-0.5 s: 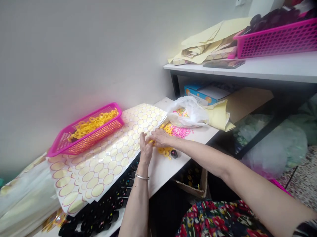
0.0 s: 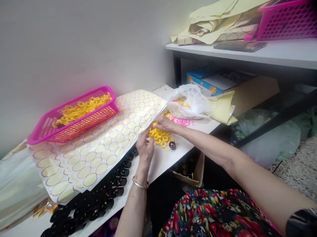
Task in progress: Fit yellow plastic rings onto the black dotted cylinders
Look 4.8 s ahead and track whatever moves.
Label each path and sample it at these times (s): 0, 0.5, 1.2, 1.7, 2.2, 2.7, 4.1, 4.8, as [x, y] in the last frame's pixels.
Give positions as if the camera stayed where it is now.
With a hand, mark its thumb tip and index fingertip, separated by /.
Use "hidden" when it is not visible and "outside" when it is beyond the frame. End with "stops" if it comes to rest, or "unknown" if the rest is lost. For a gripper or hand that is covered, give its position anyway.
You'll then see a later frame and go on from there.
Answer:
yellow plastic ring: hidden [189, 136] [176, 144] [177, 143] [180, 143] [179, 144] stops
left hand: [154, 138]/[152, 133] [178, 147]/[174, 143] [174, 147]/[174, 145] [176, 142]/[178, 144] [176, 142]/[179, 145] [177, 140]/[179, 147] [175, 140]/[177, 145] [176, 141]/[178, 144]
right hand: [156, 126]/[153, 125] [189, 140]/[188, 136] [178, 146]/[178, 145] [177, 147]/[177, 145] [180, 146]/[179, 139] [181, 141]/[180, 146] [178, 141]/[178, 146] [177, 146]/[178, 144]

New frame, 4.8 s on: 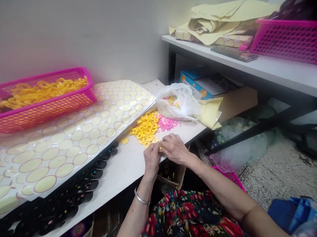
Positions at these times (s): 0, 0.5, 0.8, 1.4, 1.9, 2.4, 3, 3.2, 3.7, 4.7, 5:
black dotted cylinder: hidden hidden hidden [175, 167] hidden hidden [175, 178] hidden hidden hidden hidden
yellow plastic ring: [161, 147] [161, 150] [163, 146] [176, 165] [180, 170] [179, 179] [174, 175] hidden hidden hidden hidden
black dotted cylinder: hidden hidden hidden hidden hidden hidden hidden hidden hidden [122, 157] [144, 157]
right hand: [161, 149]/[162, 148] [162, 150]/[162, 150] [162, 149]/[163, 149] [179, 165]/[172, 157] [180, 177]/[176, 164] [177, 189]/[169, 170] [174, 179]/[169, 171] [174, 173]/[169, 169] [169, 161]/[169, 163] [170, 134]/[169, 135] [160, 134]/[160, 136]

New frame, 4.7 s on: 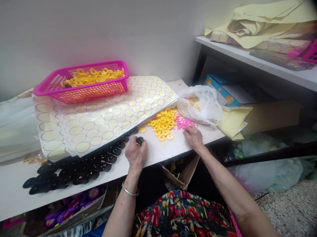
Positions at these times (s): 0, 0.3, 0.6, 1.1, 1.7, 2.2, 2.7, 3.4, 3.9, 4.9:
black dotted cylinder: [140, 141] [158, 146] [161, 148] [161, 147] [160, 149] [159, 150] [160, 148] [157, 149] hidden hidden
yellow plastic ring: hidden hidden hidden hidden hidden [160, 141] [170, 138] [163, 157] [158, 148] [159, 146]
left hand: [143, 141]/[138, 138] [160, 149]/[159, 143] [164, 152]/[162, 146] [164, 152]/[162, 145] [163, 153]/[163, 148] [163, 153]/[164, 148] [162, 152]/[161, 146] [160, 152]/[161, 150] [156, 145]/[155, 147] [158, 142]/[157, 146]
right hand: [186, 132]/[184, 133] [176, 130]/[175, 131] [176, 135]/[175, 138] [177, 139]/[176, 141] [161, 147]/[162, 150] [161, 148]/[160, 151] [171, 140]/[173, 138] [164, 154]/[163, 157] [157, 153]/[157, 149] [157, 149]/[159, 148]

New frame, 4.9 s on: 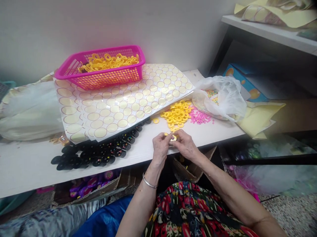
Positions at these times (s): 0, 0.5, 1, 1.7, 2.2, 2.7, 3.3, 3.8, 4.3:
black dotted cylinder: hidden [173, 142] [172, 139] [211, 176] hidden hidden hidden hidden hidden
yellow plastic ring: [173, 138] [173, 140] [172, 136] [208, 174] [213, 184] [217, 177] [194, 168] hidden hidden
left hand: [173, 133]/[171, 137] [172, 133]/[171, 137] [176, 139]/[174, 139] [209, 179]/[215, 176] [211, 189]/[219, 186] [217, 184]/[220, 180] [199, 177]/[195, 170] [128, 154]/[114, 153] [127, 152]/[118, 150]
right hand: [171, 140]/[173, 139] [173, 133]/[172, 137] [174, 134]/[174, 138] [212, 165]/[200, 165] [219, 196]/[203, 175] [225, 190]/[207, 167] [194, 175]/[186, 163] [188, 160]/[184, 159] [201, 128]/[197, 126]

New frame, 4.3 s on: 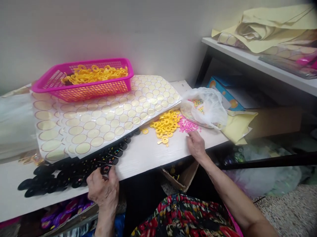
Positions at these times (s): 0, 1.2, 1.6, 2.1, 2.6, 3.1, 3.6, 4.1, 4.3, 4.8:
black dotted cylinder: [105, 170] [161, 151] [162, 151] [161, 152] [161, 153] [161, 152] [160, 152] [160, 153] [160, 153] hidden
yellow plastic ring: hidden hidden hidden hidden hidden [164, 141] [165, 137] [161, 166] [161, 159] [161, 150]
left hand: [114, 168]/[104, 166] [164, 155]/[162, 148] [165, 154]/[163, 149] [164, 156]/[165, 151] [164, 156]/[165, 151] [165, 154]/[162, 151] [165, 155]/[161, 148] [160, 163]/[159, 164] [160, 155]/[158, 157] [160, 147]/[158, 150]
right hand: [189, 137]/[186, 136] [183, 141]/[182, 144] [175, 145]/[174, 148] [164, 150]/[163, 155] [164, 151]/[163, 155] [165, 145]/[168, 143] [168, 139]/[165, 138] [161, 172]/[158, 165] [161, 164]/[158, 159] [161, 154]/[160, 151]

